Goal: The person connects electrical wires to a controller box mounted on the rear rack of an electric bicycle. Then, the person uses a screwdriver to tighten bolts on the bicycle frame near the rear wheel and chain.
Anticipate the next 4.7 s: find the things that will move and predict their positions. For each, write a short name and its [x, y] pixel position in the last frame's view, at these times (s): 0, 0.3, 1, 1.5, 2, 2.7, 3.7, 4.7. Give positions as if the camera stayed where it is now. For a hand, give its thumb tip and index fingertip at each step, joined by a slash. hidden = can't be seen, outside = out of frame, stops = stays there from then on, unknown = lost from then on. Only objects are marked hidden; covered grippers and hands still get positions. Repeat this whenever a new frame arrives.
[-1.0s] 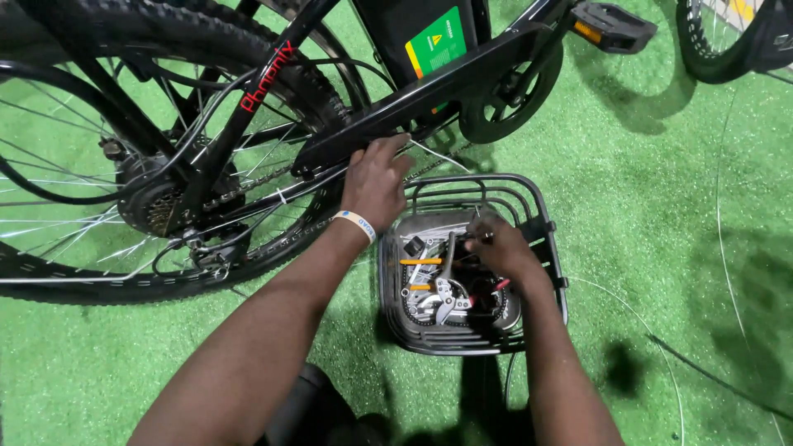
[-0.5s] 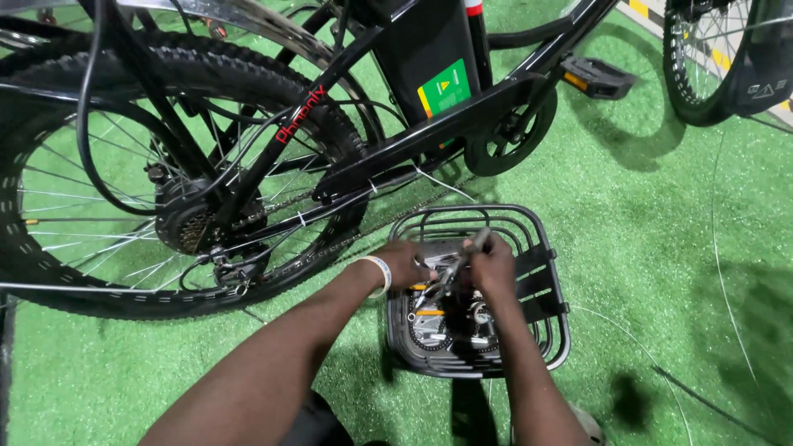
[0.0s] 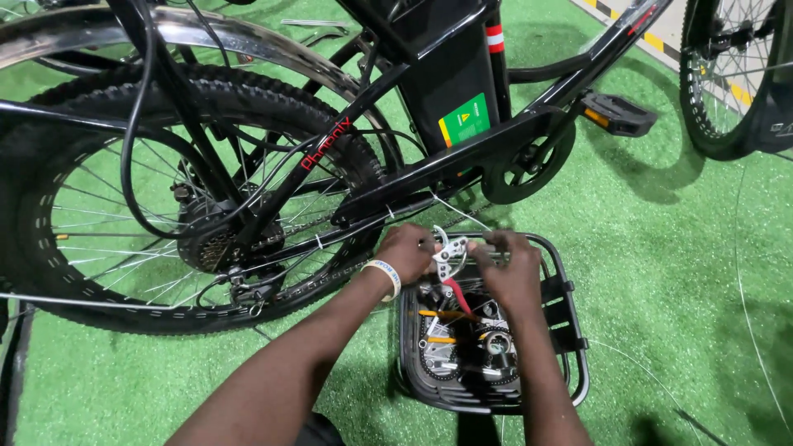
red-handled metal cutters: [451, 265] [429, 262] [433, 246] [424, 238] [423, 237] [426, 237] [436, 343] [436, 343]
left hand: [432, 248]/[433, 256] [421, 235]/[421, 255] [417, 240]/[428, 231] [413, 243]/[413, 233] [410, 245]/[412, 234] [414, 241]/[409, 234] [410, 296]/[399, 290] [337, 143]/[351, 154]
right hand: [467, 250]/[484, 241] [415, 289]/[451, 248] [412, 261]/[437, 261] [419, 260]/[425, 255] [417, 255]/[425, 255] [409, 253]/[423, 261] [439, 294]/[460, 282] [403, 170]/[411, 154]

